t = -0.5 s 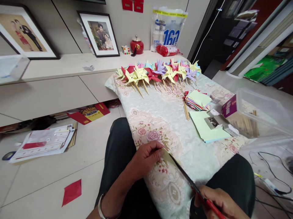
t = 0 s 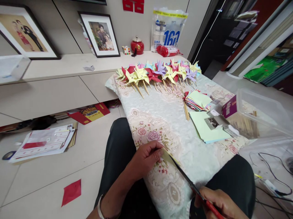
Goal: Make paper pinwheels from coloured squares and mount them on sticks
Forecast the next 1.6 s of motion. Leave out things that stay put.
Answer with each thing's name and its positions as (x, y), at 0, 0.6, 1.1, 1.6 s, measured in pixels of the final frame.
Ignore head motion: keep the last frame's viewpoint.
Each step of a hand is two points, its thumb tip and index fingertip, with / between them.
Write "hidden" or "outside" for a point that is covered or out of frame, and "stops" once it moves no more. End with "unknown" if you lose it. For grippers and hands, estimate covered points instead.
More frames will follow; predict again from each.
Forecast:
yellow paper square: (168, 156) (176, 153) (178, 157) (177, 172)
red-handled scissors: hidden (219, 171) (201, 151) (190, 154)
left hand: (164, 150)/(165, 153) (168, 150)/(169, 149) (174, 155)/(174, 159) (172, 161)/(182, 158)

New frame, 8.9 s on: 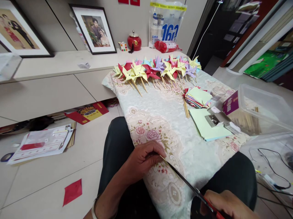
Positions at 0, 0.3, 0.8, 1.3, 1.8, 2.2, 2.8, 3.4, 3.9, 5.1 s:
yellow paper square: (164, 159) (164, 159) (165, 153) (170, 111) (177, 103) (178, 107) (183, 112) (185, 112) (187, 112) (189, 114)
red-handled scissors: hidden hidden hidden (209, 135) (205, 133) (200, 136) stops
left hand: (164, 157)/(166, 159) (165, 156)/(166, 158) (160, 147)/(161, 150) (170, 108)/(166, 110) (176, 100)/(171, 103) (177, 103)/(173, 107) (185, 106)/(180, 110) (184, 106)/(180, 111) (184, 104)/(186, 105) (189, 108)/(187, 108)

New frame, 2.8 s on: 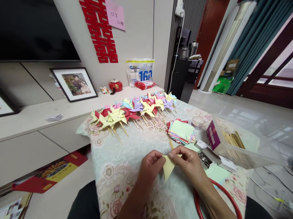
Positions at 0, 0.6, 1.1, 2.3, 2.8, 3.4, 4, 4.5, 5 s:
yellow paper square: (168, 166) (170, 166) (172, 167) (175, 169) (167, 161) (172, 164) (170, 160) (174, 166) (176, 170)
left hand: (168, 157)/(165, 161) (167, 158)/(165, 163) (166, 158)/(169, 155) (173, 163)/(171, 159) (166, 158)/(164, 154) (172, 163)/(170, 162) (168, 159)/(166, 164) (171, 164)/(170, 169) (174, 167)/(173, 171)
right hand: (169, 153)/(171, 160) (170, 155)/(172, 162) (173, 154)/(174, 161) (172, 154)/(171, 159) (174, 156)/(168, 147) (172, 156)/(172, 159) (172, 156)/(172, 159) (181, 148)/(175, 154) (177, 155)/(173, 158)

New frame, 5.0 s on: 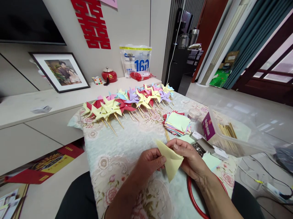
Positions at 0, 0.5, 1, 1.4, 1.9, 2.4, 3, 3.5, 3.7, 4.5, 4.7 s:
yellow paper square: (171, 160) (169, 160) (168, 159) (171, 156) (171, 151) (164, 149) (164, 151) (165, 158) (162, 153) (163, 143) (165, 139)
left hand: (169, 157)/(167, 161) (167, 154)/(164, 161) (167, 154)/(161, 162) (165, 152)/(165, 151) (171, 163)/(168, 146) (163, 149)/(166, 147) (167, 153)/(168, 147) (166, 157)/(167, 153) (153, 143)/(160, 144) (162, 149)/(160, 151) (162, 148)/(160, 143)
right hand: (172, 145)/(168, 148) (171, 146)/(169, 145) (169, 148)/(166, 140) (169, 151)/(166, 138) (171, 148)/(169, 135) (169, 149)/(166, 136) (168, 150)/(167, 135) (170, 148)/(168, 136) (170, 148)/(168, 139) (168, 147)/(165, 141) (170, 144)/(167, 138)

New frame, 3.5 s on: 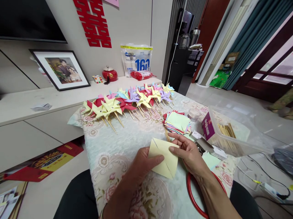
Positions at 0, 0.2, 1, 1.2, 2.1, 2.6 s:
yellow paper square: (165, 157) (162, 152) (163, 142) (165, 138) (152, 140) (152, 141)
left hand: (166, 156)/(167, 152) (154, 142)/(160, 143) (162, 148)/(160, 150) (162, 146)/(160, 142) (157, 140)/(153, 140) (157, 141)/(154, 139)
right hand: (170, 147)/(168, 135) (170, 146)/(168, 138) (168, 146)/(165, 140) (170, 143)/(167, 137) (176, 138)/(174, 140) (171, 147)/(162, 147)

